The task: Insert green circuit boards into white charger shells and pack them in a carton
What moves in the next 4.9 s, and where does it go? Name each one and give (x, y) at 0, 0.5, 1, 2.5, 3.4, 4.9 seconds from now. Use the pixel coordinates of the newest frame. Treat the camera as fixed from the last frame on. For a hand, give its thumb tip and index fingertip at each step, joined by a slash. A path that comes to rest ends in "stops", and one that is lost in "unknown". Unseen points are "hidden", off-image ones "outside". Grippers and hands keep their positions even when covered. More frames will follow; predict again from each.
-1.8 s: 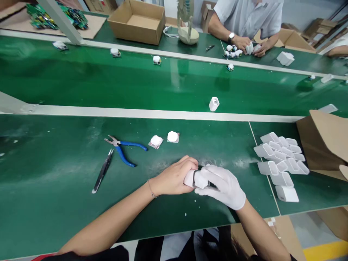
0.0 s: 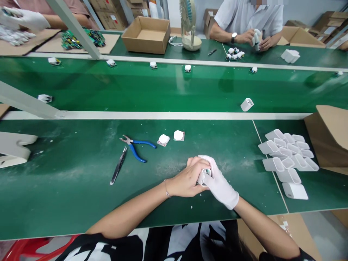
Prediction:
white charger shell: (204, 177) (201, 179) (204, 177) (200, 139) (195, 96) (195, 96)
white charger shell: (268, 147) (268, 147) (268, 147) (268, 147) (268, 147) (185, 162)
circuit board with white top: (178, 136) (178, 136) (178, 136) (178, 136) (178, 136) (199, 147)
left hand: (212, 189)/(211, 172) (210, 193)/(209, 176) (209, 193)/(209, 177) (181, 125)/(194, 127) (198, 171)/(201, 147) (183, 169)/(182, 157)
right hand: (200, 172)/(198, 158) (195, 177)/(195, 165) (198, 176)/(195, 163) (229, 149)/(211, 147) (199, 167)/(194, 167) (200, 150)/(197, 142)

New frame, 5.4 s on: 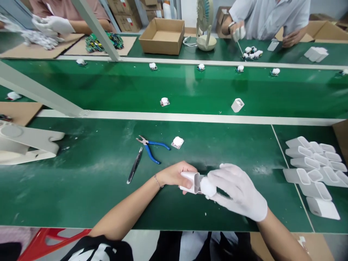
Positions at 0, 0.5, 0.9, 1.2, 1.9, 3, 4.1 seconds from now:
white charger shell: (189, 182) (191, 181) (196, 188) (194, 190) (208, 181) (206, 182) (209, 193)
circuit board with white top: (207, 186) (203, 184) (204, 189) (199, 188) (206, 180) (206, 177) (211, 192)
left hand: (192, 188)/(194, 186) (195, 187)/(195, 186) (195, 191)/(200, 192) (197, 188)/(203, 194) (201, 186)/(214, 183) (196, 172)/(208, 187) (204, 188)/(211, 200)
right hand: (210, 189)/(206, 181) (205, 189)/(203, 181) (202, 192)/(194, 166) (194, 188)/(189, 165) (196, 203)/(208, 163) (212, 188)/(214, 165) (210, 166)/(209, 173)

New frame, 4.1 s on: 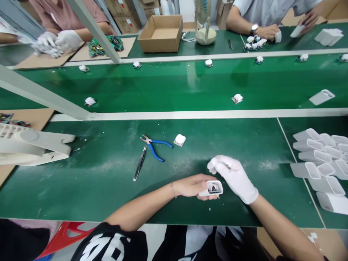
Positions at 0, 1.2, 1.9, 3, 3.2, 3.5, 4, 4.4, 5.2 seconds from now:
white charger shell: (211, 188) (214, 139) (198, 109) (277, 94) stops
white charger shell: hidden hidden hidden (311, 148) (305, 129) (230, 137) (210, 146) (212, 156) (214, 158)
circuit board with white top: (214, 188) (204, 140) hidden hidden hidden hidden hidden hidden hidden
circuit board with white top: (237, 98) hidden (231, 131) hidden hidden (244, 135) (246, 146) (237, 160) (233, 161)
left hand: (207, 183)/(215, 195) (208, 149)/(208, 131) (186, 107)/(199, 109) (307, 138)/(310, 140) (305, 129)/(298, 131) (234, 146)/(230, 133) (212, 148)/(209, 138) (212, 148)/(213, 150) (213, 151)/(215, 152)
right hand: (213, 162)/(211, 169) (258, 99)/(255, 90) (229, 132)/(234, 135) unknown

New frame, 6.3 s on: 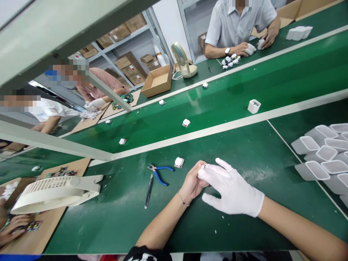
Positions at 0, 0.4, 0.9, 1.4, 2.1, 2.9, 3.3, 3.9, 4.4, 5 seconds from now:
white charger shell: (203, 173) (203, 172) (212, 175) (204, 158) (190, 141) (229, 113) stops
white charger shell: (303, 144) (303, 144) (303, 144) (303, 144) (303, 144) (303, 144) (299, 136) (209, 162) (212, 165) (219, 171)
circuit board with white top: (186, 123) (186, 123) (186, 123) (186, 123) (215, 111) (246, 150) (245, 151) (242, 152) (223, 158) (228, 163)
left hand: (203, 163)/(205, 169) (203, 162)/(204, 168) (208, 163)/(214, 171) (193, 155)/(203, 151) (182, 148)/(191, 141) (243, 130)/(250, 119) (298, 139)/(299, 136) (215, 167)/(207, 147) (219, 170)/(212, 149) (226, 180)/(215, 153)
right hand: (207, 192)/(200, 173) (210, 193)/(206, 168) (210, 175)/(209, 175) (219, 135)/(217, 132) (214, 115)/(215, 113) (229, 159)/(229, 150) (234, 154)/(233, 148) (231, 156)/(228, 149) (225, 168)/(224, 164) (223, 171)/(217, 155)

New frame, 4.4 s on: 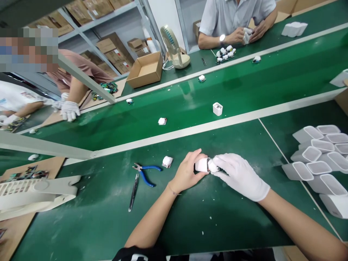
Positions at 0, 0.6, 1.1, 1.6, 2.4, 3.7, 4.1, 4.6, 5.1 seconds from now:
white charger shell: (202, 165) (210, 172) (214, 176) (219, 180) (210, 177) (179, 135) (185, 114) (212, 109) (212, 109)
white charger shell: (297, 171) (297, 171) (297, 171) (297, 171) (297, 171) (297, 171) (297, 171) (297, 171) (235, 160)
circuit board with white top: (213, 166) (215, 174) (216, 177) (221, 179) (212, 178) hidden hidden hidden hidden
circuit board with white top: (162, 121) (162, 121) (162, 121) (162, 121) (162, 121) hidden (223, 150) (228, 150) (234, 149)
left hand: (209, 172)/(203, 149) (216, 183)/(205, 155) (219, 189)/(208, 158) (223, 195)/(217, 163) (214, 189)/(205, 161) (172, 131)/(185, 133) (189, 118)/(186, 110) unknown
right hand: (215, 169)/(214, 166) (213, 174)/(207, 155) (215, 167)/(207, 157) (215, 176)/(209, 167) (227, 176)/(211, 173) (225, 152)/(213, 146) (216, 154)/(227, 146) unknown

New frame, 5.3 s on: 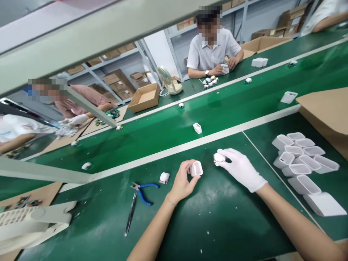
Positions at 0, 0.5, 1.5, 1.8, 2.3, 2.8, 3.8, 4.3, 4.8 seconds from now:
white charger shell: (196, 169) (197, 176) (202, 182) (203, 183) (207, 187) (205, 183) (202, 184) (201, 183) (200, 178)
circuit board with white top: (219, 158) (193, 169) (188, 172) (190, 175) (198, 180) (194, 178) (187, 178) (188, 178) (191, 176)
left hand: (198, 175)/(195, 162) (202, 183)/(201, 165) (205, 190)/(197, 171) (207, 194)/(196, 171) (210, 197)/(202, 172) (206, 194)/(198, 169) (204, 197)/(196, 170) (203, 193)/(195, 168) (201, 188)/(194, 167)
right hand: (217, 162)/(216, 155) (207, 179)/(209, 175) (206, 177)/(203, 159) (201, 177)/(196, 170) (201, 184)/(198, 174) (210, 174)/(205, 162) (209, 189)/(199, 192) (202, 202)/(201, 183) (230, 158)/(220, 148)

